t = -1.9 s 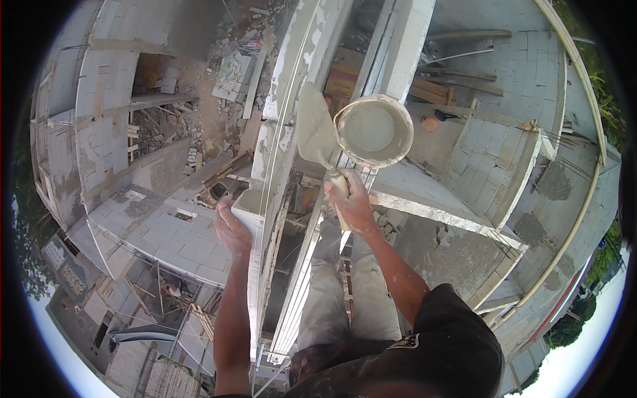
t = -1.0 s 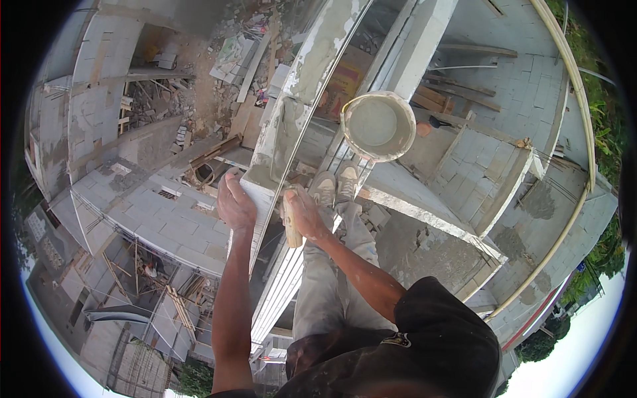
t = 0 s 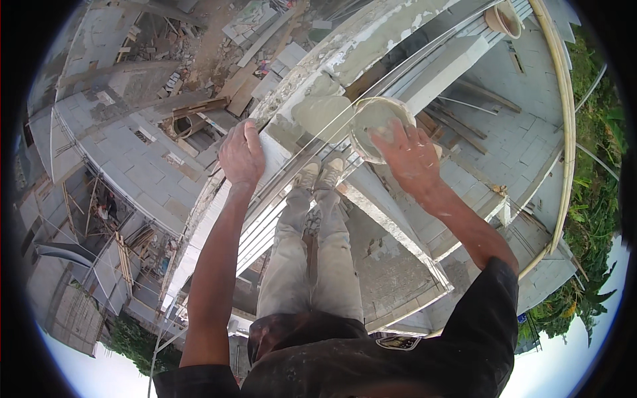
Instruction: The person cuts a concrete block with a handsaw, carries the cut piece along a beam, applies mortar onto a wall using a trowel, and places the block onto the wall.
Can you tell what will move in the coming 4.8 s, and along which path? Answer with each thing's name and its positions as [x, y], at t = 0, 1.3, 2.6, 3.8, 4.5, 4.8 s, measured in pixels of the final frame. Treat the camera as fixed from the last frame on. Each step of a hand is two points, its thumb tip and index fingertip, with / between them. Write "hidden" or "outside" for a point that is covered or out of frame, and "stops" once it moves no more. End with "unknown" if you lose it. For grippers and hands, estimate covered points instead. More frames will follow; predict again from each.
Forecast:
wooden-handled trowel: [343, 121] [341, 130] [390, 83] [457, 82] [487, 35] [409, 130]
left hand: [248, 124]/[251, 122] [254, 124]/[256, 120] [255, 126]/[254, 121] [251, 129]/[253, 126] [238, 129]/[243, 129] [230, 133]/[239, 132]
right hand: [392, 151]/[377, 131] [384, 161]/[372, 141] [413, 120]/[419, 102] [457, 104]/[458, 106] [482, 59]/[489, 60] [414, 158]/[421, 150]

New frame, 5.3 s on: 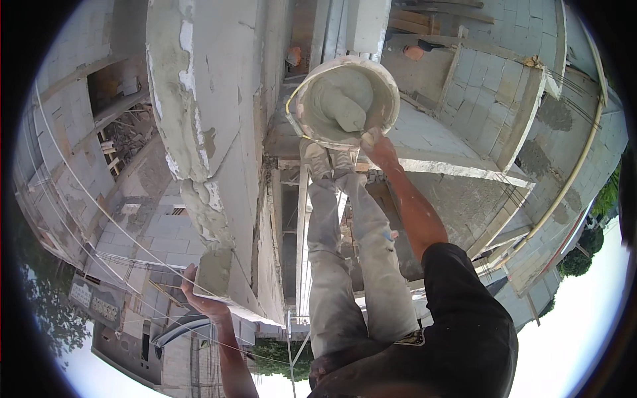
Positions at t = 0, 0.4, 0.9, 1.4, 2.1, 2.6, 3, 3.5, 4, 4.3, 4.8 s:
wooden-handled trowel: [350, 117] [375, 132] outside outside outside [356, 126] [347, 115] stops
cut white concrete block: [368, 22] [368, 22] [368, 22] [368, 22] [368, 22] [368, 22] [368, 22] outside outside [452, 29] [483, 196]
left hand: [190, 283]/[190, 267] [189, 272]/[199, 254] [194, 266]/[202, 248] [194, 268]/[203, 251] [194, 272]/[204, 256] [195, 275]/[198, 257] [183, 288]/[193, 270] [188, 295]/[191, 278] [183, 277]/[197, 259] [191, 262]/[202, 245] [186, 266]/[171, 257]
right hand: [362, 142]/[371, 129] [388, 169]/[398, 158] outside outside outside [355, 151]/[369, 137] [370, 106]/[377, 89] [346, 29]/[391, 10] outside [489, 50]/[503, 25] [499, 221]/[516, 191]

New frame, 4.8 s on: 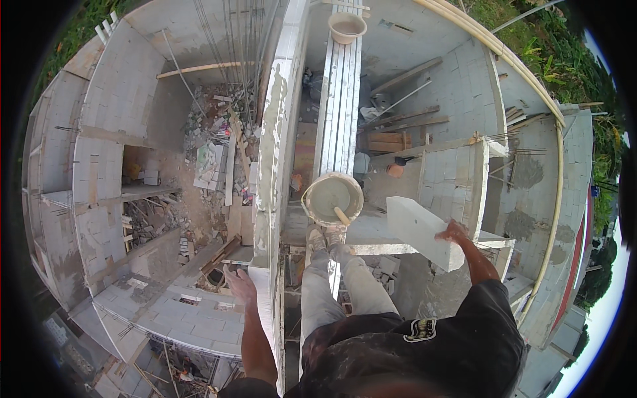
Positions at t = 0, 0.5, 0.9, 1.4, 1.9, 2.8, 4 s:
cut white concrete block: [424, 232] [441, 260] [452, 300] [461, 307] [436, 240] [236, 232] [228, 171]
left hand: [236, 269]/[224, 265] [355, 249]/[357, 268] [339, 229]/[348, 235] [376, 231]/[364, 230] [386, 227]/[299, 183] [216, 206]/[165, 174] [231, 158]/[198, 120]
right hand: [437, 240]/[448, 221] [456, 289]/[459, 256] [447, 298]/[433, 280] [447, 320]/[447, 299] [435, 236]/[423, 223] [289, 239]/[270, 239] [389, 316]/[390, 312]

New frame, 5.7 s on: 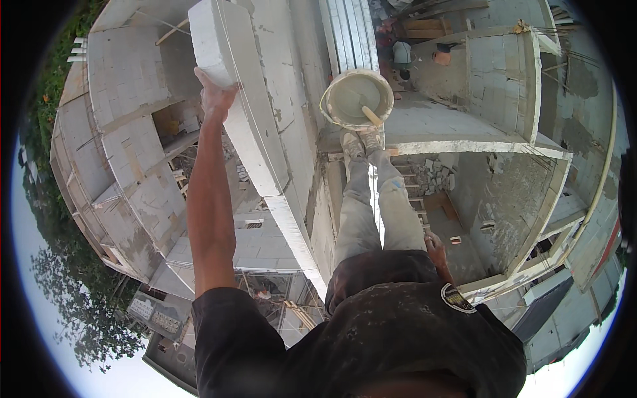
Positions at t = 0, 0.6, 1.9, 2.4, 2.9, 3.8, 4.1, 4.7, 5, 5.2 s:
cut white concrete block: [241, 99] [242, 95] [240, 96] [237, 95] [246, 121] [257, 130] [250, 105] [238, 81] stops
left hand: [241, 85]/[195, 71] [246, 87]/[198, 71] [235, 110]/[216, 107] [266, 168]/[239, 157] [280, 200]/[255, 193] [292, 189]/[257, 193] [289, 186]/[250, 188] [250, 88]/[214, 73] [251, 91]/[218, 75] [251, 93]/[217, 77]
right hand: [426, 237]/[426, 233] [427, 236]/[427, 231] [427, 234]/[426, 229] [425, 233]/[424, 227] [426, 227]/[425, 222] [432, 224]/[431, 219] [431, 226]/[430, 222] [423, 230]/[424, 221] stops

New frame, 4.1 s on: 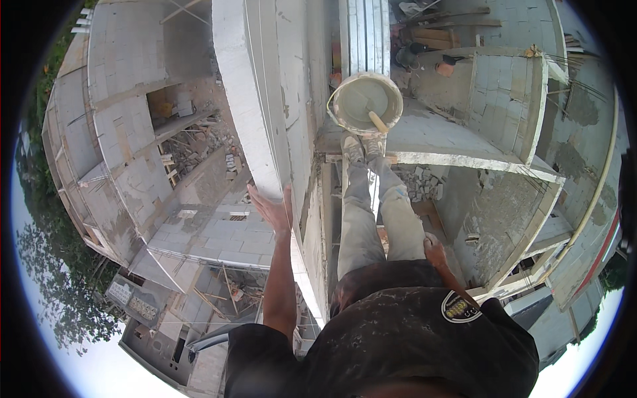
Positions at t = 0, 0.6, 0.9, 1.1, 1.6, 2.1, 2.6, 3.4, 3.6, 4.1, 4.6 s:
wooden-handled trowel: [371, 114] [371, 114] [371, 114] [371, 114] [371, 114] [372, 110] [386, 108] [396, 107] [401, 120] [383, 65] [303, 1]
cut white concrete block: [257, 95] [250, 67] [252, 64] [250, 67] [254, 62] [249, 68] [250, 67] [256, 79] [266, 86] [247, 73] [250, 66]
left hand: [289, 186]/[247, 184] [262, 76]/[225, 54] [262, 79]/[228, 57] [262, 81]/[227, 60] [256, 82]/[227, 65] [229, 90]/[200, 81] [232, 89]/[202, 80] [238, 90]/[209, 79] [258, 108]/[243, 82] [234, 92]/[209, 82] [234, 92]/[210, 80]
right hand: [427, 239]/[426, 234] [418, 242]/[420, 232] [416, 243]/[418, 232] [414, 243]/[417, 231] [413, 234]/[418, 219] [376, 128]/[381, 119] [399, 132]/[400, 122] [423, 137]/[415, 122] [429, 148]/[420, 131] [381, 106]/[388, 98] [305, 28]/[316, 24]

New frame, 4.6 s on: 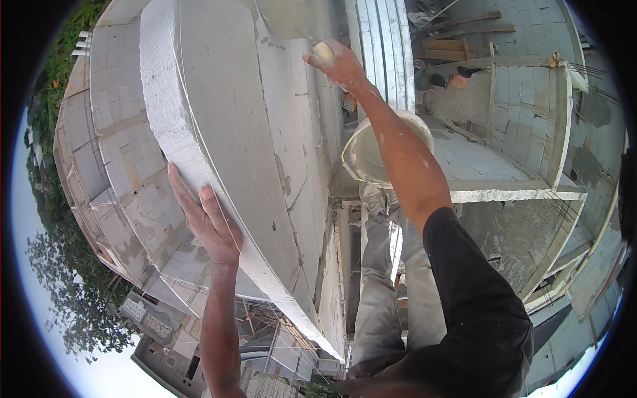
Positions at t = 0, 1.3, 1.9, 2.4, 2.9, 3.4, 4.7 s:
wooden-handled trowel: [297, 20] [350, 251] outside [319, 37] [363, 132] [345, 152] [529, 87]
mortar bucket with yellow handle: [376, 151] [376, 151] [376, 151] [376, 151] [376, 151] [393, 150] [469, 128]
cut white concrete block: [221, 139] [221, 150] [221, 137] [210, 131] [217, 128] [221, 132] [233, 114]
left hand: [201, 191]/[170, 167] [211, 182]/[180, 160] [223, 178]/[187, 161] [225, 186]/[189, 169] [216, 187]/[184, 170] [207, 190]/[179, 169] [240, 172]/[208, 157]
right hand: [303, 59]/[318, 52] [365, 258]/[369, 235] [289, 2]/outside [377, 85]/[366, 61] [388, 150]/[376, 138] [385, 153]/[366, 144] [494, 156]/[492, 132]

